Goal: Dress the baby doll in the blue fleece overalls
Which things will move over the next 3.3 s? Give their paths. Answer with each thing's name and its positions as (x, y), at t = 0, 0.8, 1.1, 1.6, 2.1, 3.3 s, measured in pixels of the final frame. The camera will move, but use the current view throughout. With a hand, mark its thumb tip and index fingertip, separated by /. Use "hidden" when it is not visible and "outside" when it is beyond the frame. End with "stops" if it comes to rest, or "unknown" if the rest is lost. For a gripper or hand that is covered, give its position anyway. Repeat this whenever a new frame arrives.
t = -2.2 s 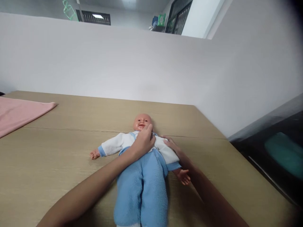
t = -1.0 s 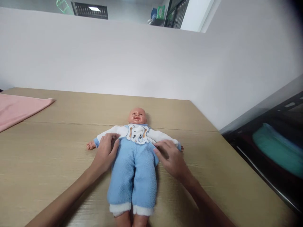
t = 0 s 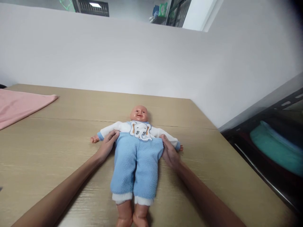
left hand: (120, 133)/(119, 137) outside/(111, 185) (113, 223)/(112, 190) outside/(128, 197) (138, 216)/(138, 196) (161, 136)/(157, 128)
right hand: (162, 134)/(159, 142) outside/(129, 189) (122, 222)/(124, 190) (141, 218)/(159, 188) (143, 217)/(153, 199) (162, 139)/(167, 127)

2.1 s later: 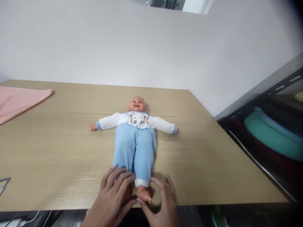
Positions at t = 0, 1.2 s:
left hand: (137, 193)/(137, 177) (158, 125)/(155, 117)
right hand: (142, 194)/(151, 180) (158, 126)/(163, 115)

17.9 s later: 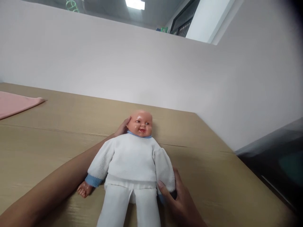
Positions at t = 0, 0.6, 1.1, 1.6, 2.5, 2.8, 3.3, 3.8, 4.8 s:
baby doll in white top: (133, 175) (133, 170) (133, 169) (133, 169) (133, 169) (133, 169) (133, 169) (133, 169) (130, 169)
left hand: (131, 116)/(141, 121) (132, 116)/(143, 123) (132, 116)/(143, 122) (134, 116)/(142, 121) (135, 116)/(143, 123) (135, 116)/(142, 123) (135, 117)/(142, 124) (135, 116)/(142, 124) (127, 119)/(128, 122)

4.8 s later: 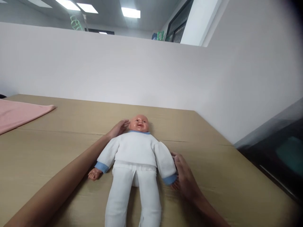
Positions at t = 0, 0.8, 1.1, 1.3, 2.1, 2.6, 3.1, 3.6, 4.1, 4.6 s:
blue fleece overalls: hidden outside outside outside outside hidden hidden (144, 197) (147, 160) (149, 177)
right hand: (176, 155)/(166, 152) outside outside outside outside unknown

